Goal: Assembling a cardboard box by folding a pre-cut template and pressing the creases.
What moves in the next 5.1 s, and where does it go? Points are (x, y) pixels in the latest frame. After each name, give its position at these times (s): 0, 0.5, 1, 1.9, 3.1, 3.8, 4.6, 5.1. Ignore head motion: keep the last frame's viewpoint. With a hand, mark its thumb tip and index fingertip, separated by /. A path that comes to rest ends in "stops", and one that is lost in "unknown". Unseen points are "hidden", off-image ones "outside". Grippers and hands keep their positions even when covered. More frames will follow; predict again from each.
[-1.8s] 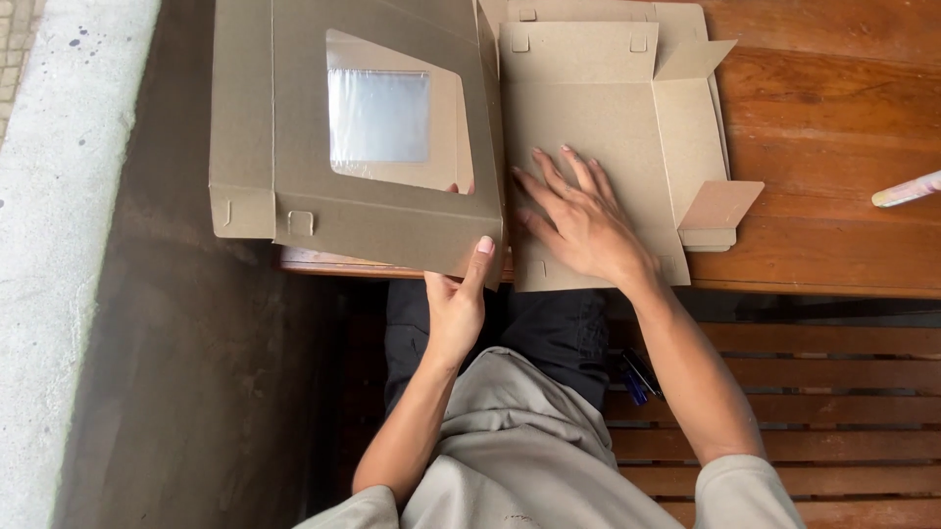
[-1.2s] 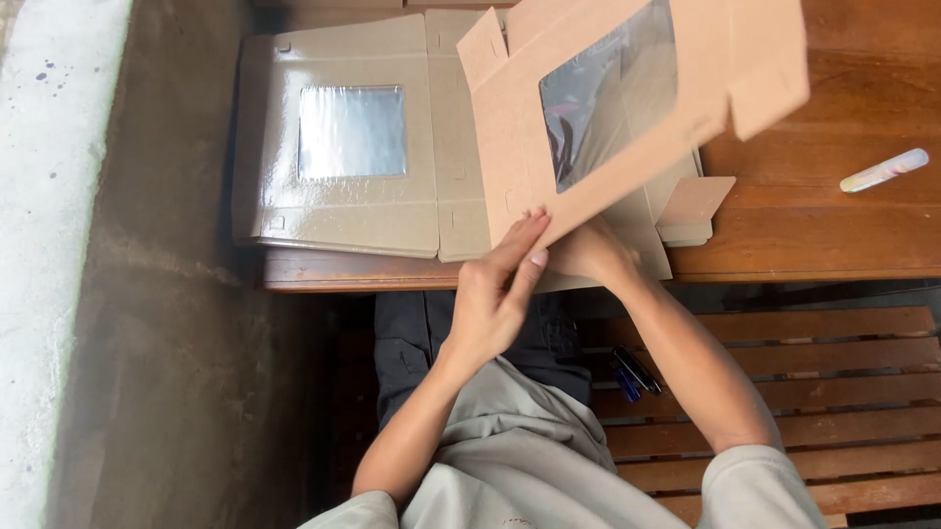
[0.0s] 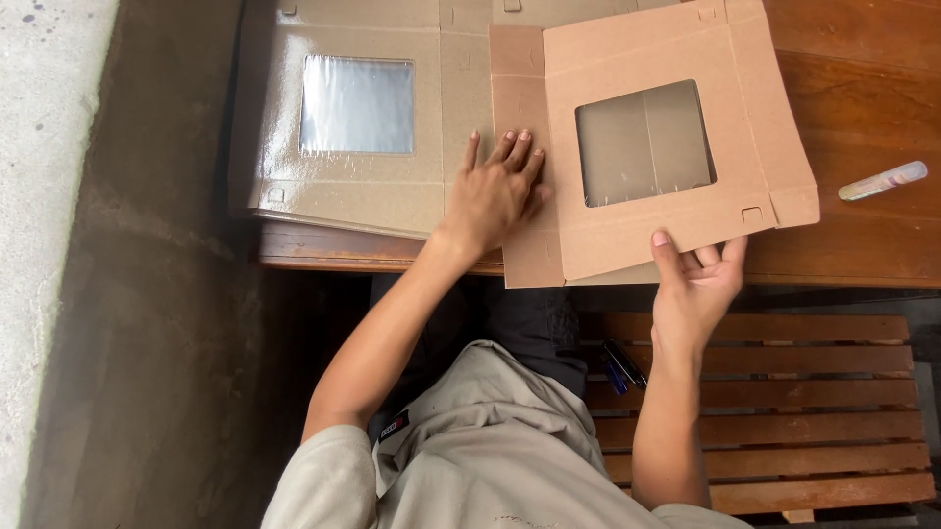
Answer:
cardboard box template with window: (632, 147) (638, 150) (639, 146) (639, 142) (626, 138) (614, 152) stops
left hand: (546, 187)/(535, 151) (573, 145)/(536, 74) (566, 134)/(539, 77) (559, 125)/(510, 70) (512, 134)/(506, 93) (504, 197)/(495, 161) (513, 123)/(493, 85) (509, 76)/(485, 29)
right hand: (653, 234)/(742, 203) (635, 245)/(697, 207) (536, 254)/(586, 219) (530, 227)/(585, 194) (499, 222)/(516, 201) (510, 227)/(515, 199) (504, 225)/(509, 198) (489, 231)/(508, 190)

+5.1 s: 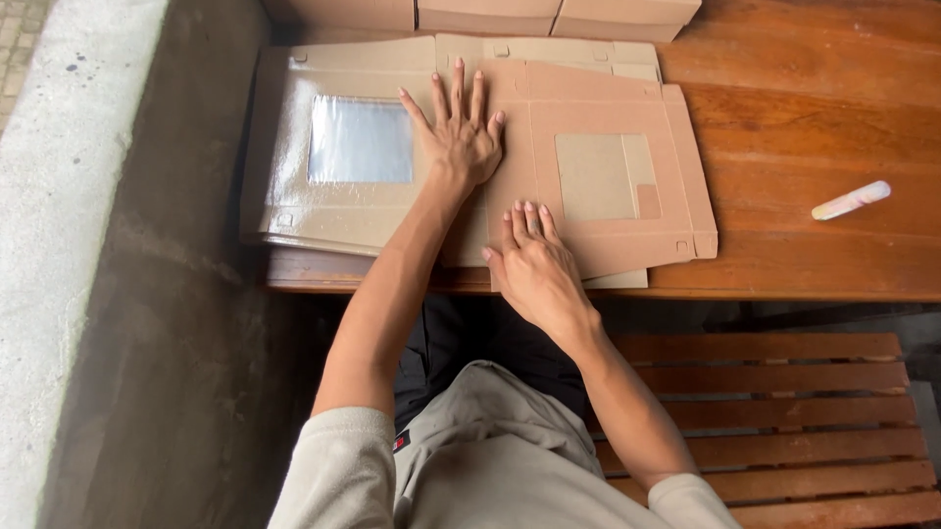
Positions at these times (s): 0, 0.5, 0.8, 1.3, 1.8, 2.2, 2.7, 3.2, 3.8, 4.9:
cardboard box template with window: (595, 176) (590, 184) (593, 181) (589, 180) (610, 170) (575, 147) (530, 145) (498, 165) stops
left hand: (502, 112)/(479, 71) (505, 117)/(491, 81) (502, 117)/(489, 82) (504, 115)/(477, 72) (499, 107)/(477, 83) (458, 80)/(461, 120) (428, 70)/(442, 57) (407, 109)/(395, 132) (438, 113)/(412, 79) (412, 185)/(395, 158)
right hand: (488, 252)/(505, 214) (450, 236)/(476, 197) (461, 261)/(483, 225) (705, 212)/(725, 206) (736, 190)/(737, 180) (706, 157)/(701, 125) (614, 164)/(617, 134) (535, 204)/(553, 170) (509, 230)/(538, 177) (428, 127)/(452, 84)

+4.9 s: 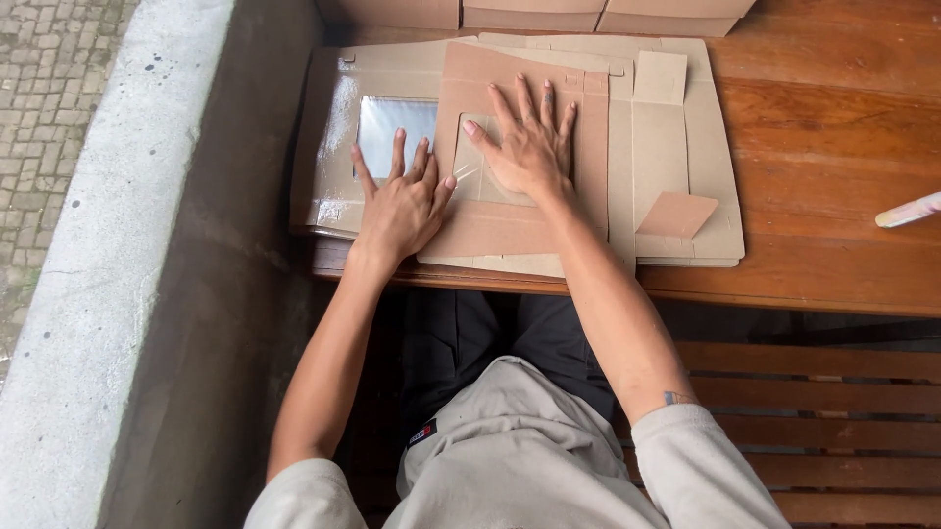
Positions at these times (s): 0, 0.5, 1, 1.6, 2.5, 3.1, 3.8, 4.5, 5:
cardboard box template with window: (537, 162) (540, 161) (540, 163) (547, 154) (558, 157) (477, 164) (504, 190) (588, 172) (589, 166)
left hand: (451, 180)/(435, 153) (433, 236)/(428, 217) (486, 265)/(462, 209) (494, 256)/(477, 220) (465, 218)/(462, 211) (373, 279)/(390, 250) (383, 297)/(303, 282) (463, 279)/(461, 273) (449, 236)/(444, 241)
right hand: (468, 123)/(494, 80) (472, 125)/(496, 82) (508, 118)/(509, 117) (552, 223)/(585, 194) (593, 228)/(648, 184) (401, 330)/(402, 223) (480, 292)/(445, 273) (552, 268)/(550, 260) (533, 226)/(565, 181)

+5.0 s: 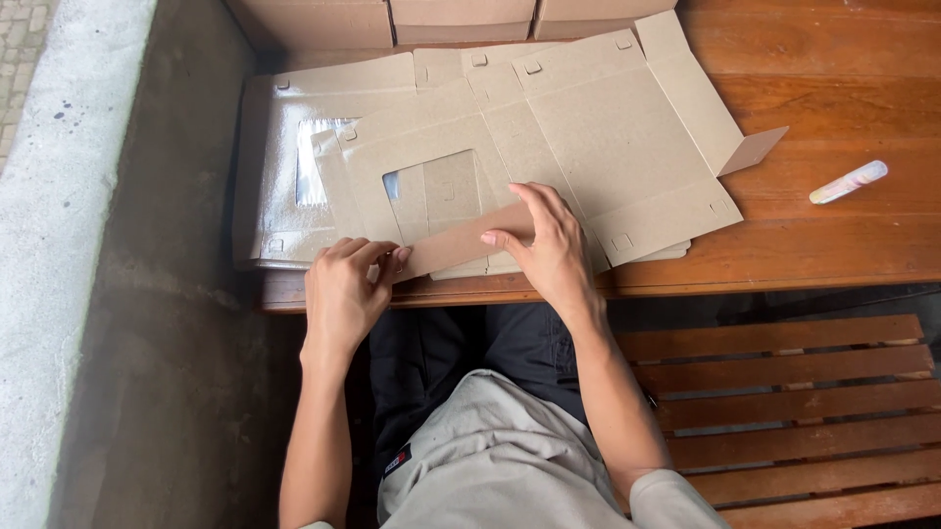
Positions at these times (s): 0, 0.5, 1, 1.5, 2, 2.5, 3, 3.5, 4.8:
cardboard box template with window: (529, 169) (527, 165) (534, 162) (529, 161) (529, 161) (530, 163) (524, 170) (507, 163) (533, 156)
left hand: (398, 252)/(395, 258) (393, 227)/(389, 231) (402, 232)/(401, 215) (432, 258)/(407, 176) (434, 258)/(411, 172) (433, 258)/(408, 174) (423, 258)/(410, 176) (424, 266)/(401, 150) (426, 263)/(392, 140)
right hand: (482, 234)/(509, 186) (487, 230)/(515, 196) (482, 232)/(497, 223) (408, 307)/(442, 240) (408, 304)/(435, 244) (460, 270)/(485, 247) (477, 238)/(506, 242) (426, 154)/(436, 68) (432, 147)/(457, 130)

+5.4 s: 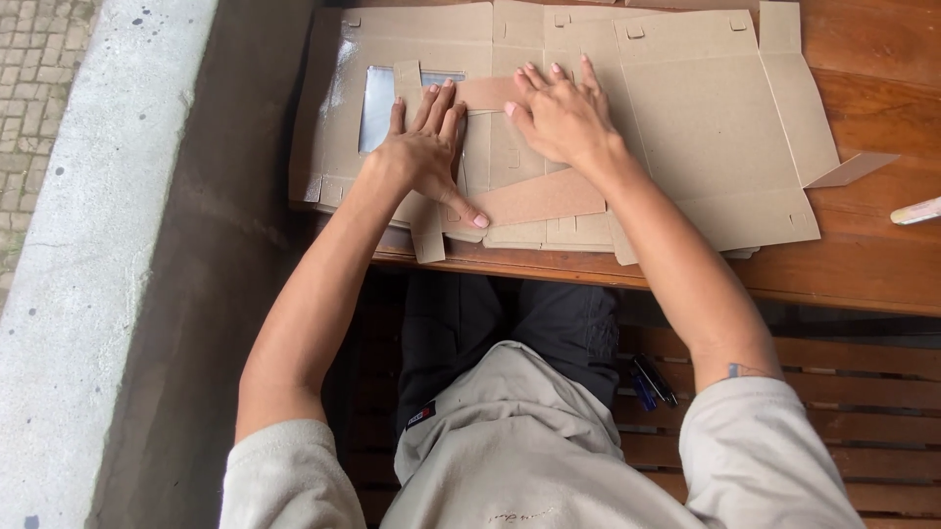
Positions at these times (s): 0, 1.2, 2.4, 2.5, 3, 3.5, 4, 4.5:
cardboard box template with window: (610, 140) (604, 144) (628, 144) (627, 146) (632, 142) (629, 142) (618, 143) (618, 138)
left hand: (483, 235)/(462, 101) (484, 232)/(472, 109) (433, 203)/(432, 191) (429, 202)/(433, 185) (434, 199)/(433, 185) (403, 143)/(395, 162) (429, 82)/(418, 50) (438, 62)/(402, 72)
right hand: (507, 99)/(516, 71) (488, 218)/(494, 162) (502, 214)/(514, 169) (503, 214)/(514, 170) (504, 214)/(514, 171) (502, 215)/(513, 170) (496, 214)/(510, 170) (495, 214)/(509, 172)

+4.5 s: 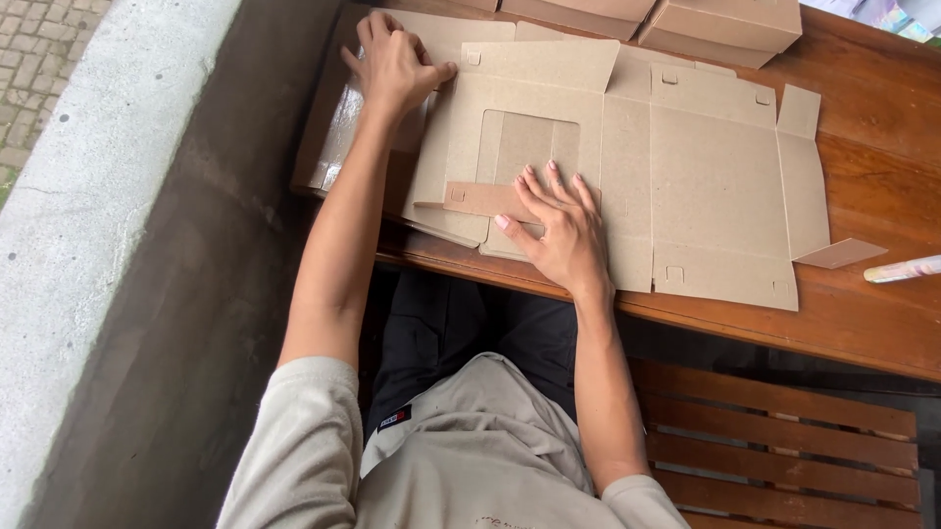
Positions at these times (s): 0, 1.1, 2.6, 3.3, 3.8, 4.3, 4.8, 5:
cardboard box template with window: (625, 165) (629, 165) (643, 170) stops
left hand: (459, 69)/(422, 74) (441, 64)/(425, 54) (430, 192)/(419, 201) (438, 200)/(432, 183) (446, 195)/(435, 178) (441, 198)/(436, 180) (437, 192)/(434, 176) (418, 191)/(427, 175)

